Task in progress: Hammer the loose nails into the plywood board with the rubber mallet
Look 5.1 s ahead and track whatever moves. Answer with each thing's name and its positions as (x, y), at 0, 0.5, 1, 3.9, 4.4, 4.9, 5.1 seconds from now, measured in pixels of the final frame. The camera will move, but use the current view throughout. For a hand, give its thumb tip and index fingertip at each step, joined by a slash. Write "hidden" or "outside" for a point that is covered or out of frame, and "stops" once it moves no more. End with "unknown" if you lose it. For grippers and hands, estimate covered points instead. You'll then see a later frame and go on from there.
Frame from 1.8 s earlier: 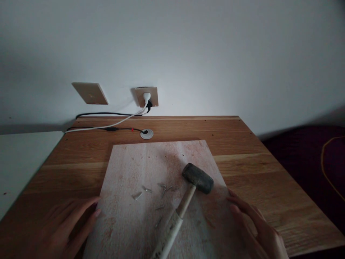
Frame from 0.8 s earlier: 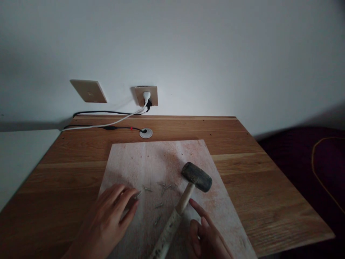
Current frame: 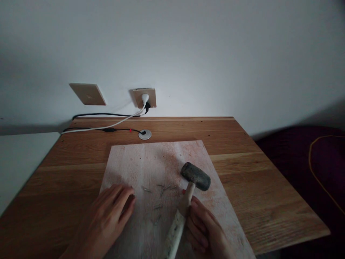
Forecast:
rubber mallet with wooden handle: (185, 201) (201, 204) (203, 215) hidden hidden (226, 182) (216, 173)
left hand: (130, 197)/(134, 198) (126, 194)/(138, 191) (123, 200)/(134, 204) (190, 153)/(192, 155) (189, 152)/(190, 156) (191, 153)/(192, 155) (190, 153)/(198, 145)
right hand: (194, 202)/(192, 214) (205, 200)/(196, 194) (207, 217)/(197, 201) unknown

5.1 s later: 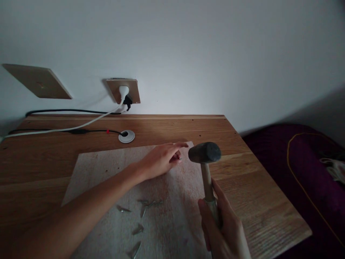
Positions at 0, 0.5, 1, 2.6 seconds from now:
rubber mallet with wooden handle: (208, 182) (201, 184) stops

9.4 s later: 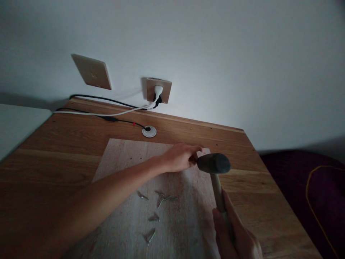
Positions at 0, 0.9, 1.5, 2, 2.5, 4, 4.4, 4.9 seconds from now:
small silver nail: (194, 163) (196, 163) hidden hidden hidden (187, 158) (183, 157) (183, 155)
left hand: (193, 161)/(204, 156) (196, 163)/(205, 154) (193, 162)/(203, 156) (193, 162)/(203, 150) (191, 168)/(196, 164) (187, 156)/(190, 158) (181, 159)/(184, 161) (182, 157)/(186, 157)

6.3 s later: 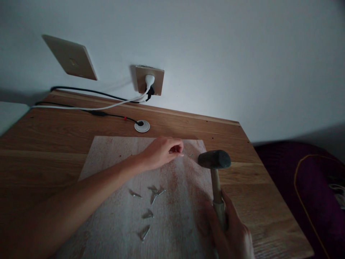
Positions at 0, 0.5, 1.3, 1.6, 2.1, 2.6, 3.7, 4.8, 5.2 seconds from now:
left hand: (181, 155)/(179, 156) (181, 153)/(178, 154) (179, 153)/(180, 156) (177, 154)/(179, 157) (177, 153)/(179, 156) (178, 155)/(179, 158) (179, 155)/(185, 152) stops

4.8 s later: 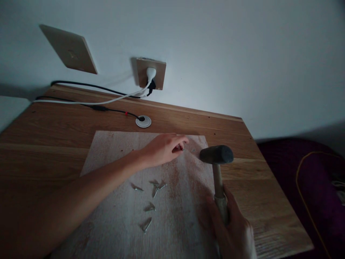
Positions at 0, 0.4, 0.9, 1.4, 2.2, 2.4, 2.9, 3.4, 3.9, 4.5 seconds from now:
rubber mallet with wooden handle: (218, 181) (219, 181) (203, 177) (204, 177) (206, 176) (204, 176) (202, 177) stops
left hand: (179, 151)/(187, 147) (179, 150)/(187, 146) (177, 150)/(188, 145) (179, 149)/(187, 142) stops
right hand: (212, 195)/(218, 188) (216, 194)/(219, 186) (202, 195)/(205, 178) (202, 196)/(210, 179) (204, 194)/(210, 179) (202, 195)/(209, 178) (202, 194)/(207, 178) stops

